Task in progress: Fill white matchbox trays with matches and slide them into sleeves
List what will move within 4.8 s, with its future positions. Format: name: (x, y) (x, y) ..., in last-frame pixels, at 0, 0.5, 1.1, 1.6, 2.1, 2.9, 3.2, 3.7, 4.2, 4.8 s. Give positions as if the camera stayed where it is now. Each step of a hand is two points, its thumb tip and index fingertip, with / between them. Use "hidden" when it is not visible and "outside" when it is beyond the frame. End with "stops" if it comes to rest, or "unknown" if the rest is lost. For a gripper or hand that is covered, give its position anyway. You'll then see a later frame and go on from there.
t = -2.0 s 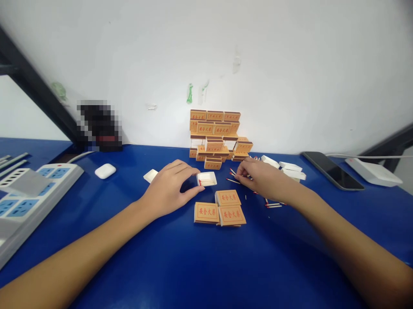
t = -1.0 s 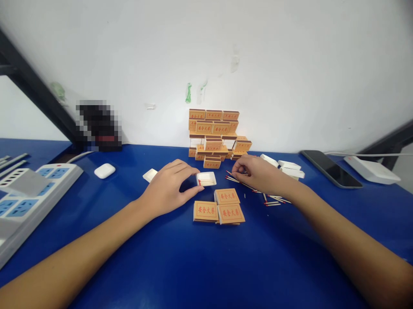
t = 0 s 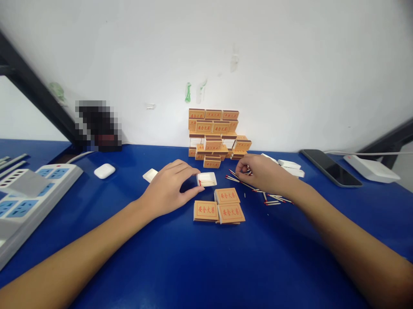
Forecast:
white matchbox tray: (207, 179) (207, 179) (207, 179) (207, 179) (207, 179) (210, 181) (210, 181) (210, 180) (211, 182) (205, 171)
small bunch of red-tipped matches: (237, 176) (235, 177) (232, 180) (231, 181) (229, 180) (210, 180) (210, 181) (209, 181) (210, 182) hidden
left hand: (203, 187)/(202, 176) (203, 187)/(202, 175) (203, 188)/(202, 175) (202, 188)/(202, 175) (202, 188)/(201, 176) (209, 190)/(208, 176) (208, 189)/(206, 175) (208, 190)/(208, 175) (208, 191)/(208, 176) (201, 180)/(198, 168)
right hand: (240, 174)/(239, 178) (236, 176)/(240, 181) (230, 178)/(237, 182) (232, 179)/(238, 186) (228, 180)/(235, 185) (219, 177)/(219, 179) (220, 176)/(220, 180) (218, 180)/(217, 183) (217, 179)/(217, 183) (250, 177)/(248, 177)

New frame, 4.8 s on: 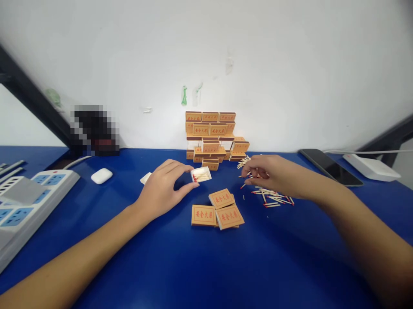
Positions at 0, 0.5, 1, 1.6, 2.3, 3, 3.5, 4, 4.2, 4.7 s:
white matchbox tray: (201, 174) (204, 177) (204, 179) (205, 181) stops
small bunch of red-tipped matches: hidden hidden (261, 190) (261, 191) (256, 190) (253, 190) (256, 190) (253, 190) (244, 188) (207, 180)
left hand: (197, 183)/(195, 171) (199, 187)/(197, 175) (201, 188)/(198, 176) (201, 189)/(199, 177) stops
right hand: (247, 179)/(246, 179) (249, 172)/(249, 176) (262, 176)/(263, 180) (272, 193)/(268, 195) (260, 193)/(264, 195) (255, 192)/(260, 193) (263, 196)/(264, 195) (259, 196)/(261, 196) (249, 191)/(253, 193) (216, 176)/(215, 178)

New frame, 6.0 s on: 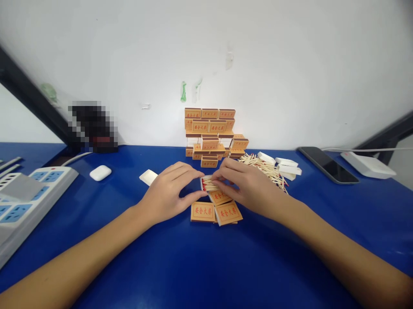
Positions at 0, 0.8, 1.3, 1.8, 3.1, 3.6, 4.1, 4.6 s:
white matchbox tray: (210, 184) (203, 175) stops
red-tipped match: hidden (270, 201) (265, 201) (214, 177) hidden hidden hidden hidden
left hand: (207, 193)/(205, 178) (199, 184)/(198, 171) (200, 184)/(197, 171) (203, 187)/(201, 174) stops
right hand: (217, 180)/(214, 183) (274, 196)/(271, 193) (271, 203)/(274, 206) (230, 177)/(229, 179) (274, 198)/(277, 200) (266, 192)/(271, 195) (255, 190)/(258, 195) (255, 197)/(258, 200)

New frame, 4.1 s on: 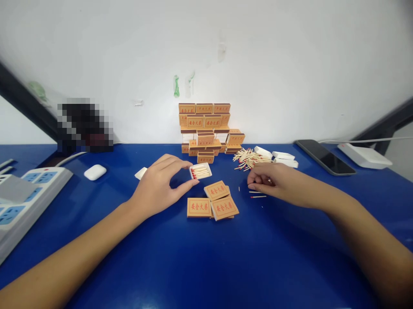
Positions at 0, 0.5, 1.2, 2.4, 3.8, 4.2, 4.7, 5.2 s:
red-tipped match: (258, 197) (258, 197) (258, 197) (248, 199) (249, 193) (197, 177) hidden hidden
right hand: (251, 186)/(254, 190) (251, 192)/(254, 195) (260, 181)/(258, 182) (256, 195)/(262, 205) (255, 193)/(259, 197) (214, 165)/(213, 171) (250, 153)/(249, 158) (262, 172)/(264, 176)

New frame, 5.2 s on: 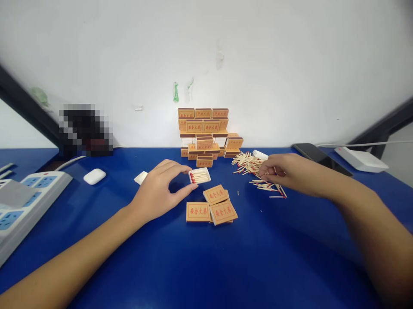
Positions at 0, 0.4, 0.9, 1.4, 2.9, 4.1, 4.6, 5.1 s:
small bunch of red-tipped matches: hidden (254, 180) (248, 179) (248, 181) (245, 181) (243, 182) stops
right hand: (260, 175)/(262, 180) (256, 177)/(260, 182) (252, 174)/(255, 180) (252, 175)/(255, 181) (244, 181)/(246, 183) (247, 176)/(242, 177) (239, 180)/(245, 185) (241, 181)/(244, 184)

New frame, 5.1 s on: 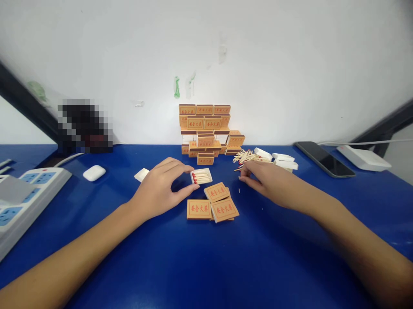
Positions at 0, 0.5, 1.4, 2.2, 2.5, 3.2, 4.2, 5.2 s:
white matchbox tray: (201, 176) (204, 178) (208, 174) (201, 171) (202, 173) (201, 173) (202, 174) (214, 180)
small bunch of red-tipped matches: (243, 178) (234, 176) hidden hidden hidden hidden hidden hidden
small bunch of red-tipped matches: hidden hidden hidden (263, 184) (261, 183) (260, 183) (257, 174) (214, 178)
left hand: (198, 185)/(196, 172) (200, 187)/(199, 174) (203, 186)/(201, 171) (197, 181)/(195, 169) (198, 182)/(196, 170) (197, 182)/(195, 170) (198, 182)/(196, 172) (209, 193)/(208, 175)
right hand: (243, 178)/(246, 182) (234, 168)/(234, 172) (234, 161)/(228, 165) (264, 186)/(265, 184) (261, 184)/(266, 186) (262, 182)/(264, 183) (258, 180)/(249, 178) (219, 174)/(218, 175)

